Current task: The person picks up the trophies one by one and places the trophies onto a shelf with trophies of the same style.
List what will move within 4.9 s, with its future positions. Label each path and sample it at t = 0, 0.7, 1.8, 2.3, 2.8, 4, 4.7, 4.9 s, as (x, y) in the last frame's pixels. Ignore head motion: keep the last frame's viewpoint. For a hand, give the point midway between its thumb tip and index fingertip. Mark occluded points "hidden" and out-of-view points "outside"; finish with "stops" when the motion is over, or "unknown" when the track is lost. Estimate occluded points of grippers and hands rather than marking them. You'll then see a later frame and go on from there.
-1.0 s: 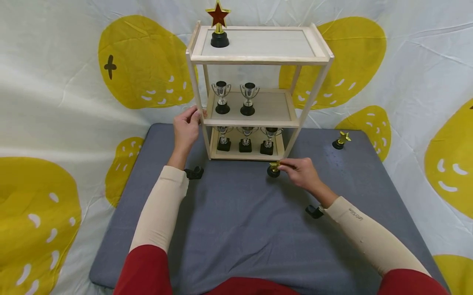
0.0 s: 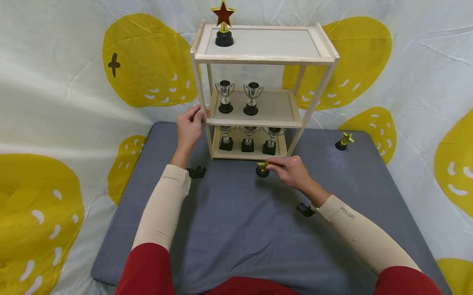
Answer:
red and gold star trophy: (262, 170) (256, 168) (258, 158) (260, 147) (261, 133) (264, 103) (263, 82) (265, 72)
right hand: (271, 165) (265, 163) (268, 152) (271, 141) (272, 128) (274, 93) (273, 69) (274, 58)

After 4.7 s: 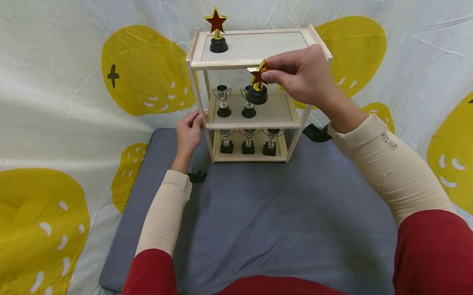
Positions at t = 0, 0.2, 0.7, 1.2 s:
red and gold star trophy: (257, 85) (258, 76) (257, 55) (257, 39)
right hand: (266, 72) (267, 62) (266, 38) (264, 20)

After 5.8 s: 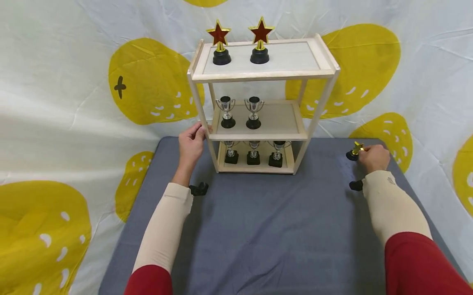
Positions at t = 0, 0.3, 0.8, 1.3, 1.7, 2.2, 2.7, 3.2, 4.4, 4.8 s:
red and gold star trophy: (355, 152) (354, 152) (351, 154) (349, 157) (346, 157) (341, 159) (335, 164) (325, 171) (299, 184) (292, 181)
right hand: (370, 153) (366, 148) (364, 149) (363, 152) (358, 152) (353, 153) (348, 159) (337, 165) (311, 178) (304, 174)

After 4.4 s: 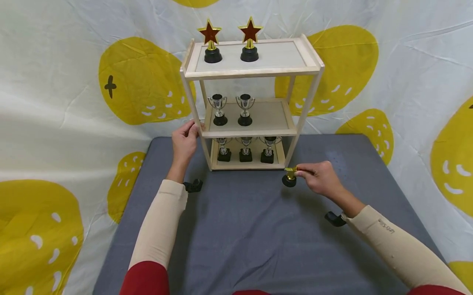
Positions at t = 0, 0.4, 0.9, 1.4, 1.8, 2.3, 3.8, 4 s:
red and gold star trophy: (290, 177) (283, 174) (281, 163) (284, 147) (286, 135) (290, 117) (290, 55) (288, 53)
right hand: (301, 171) (294, 168) (293, 156) (298, 139) (301, 125) (307, 105) (302, 39) (301, 37)

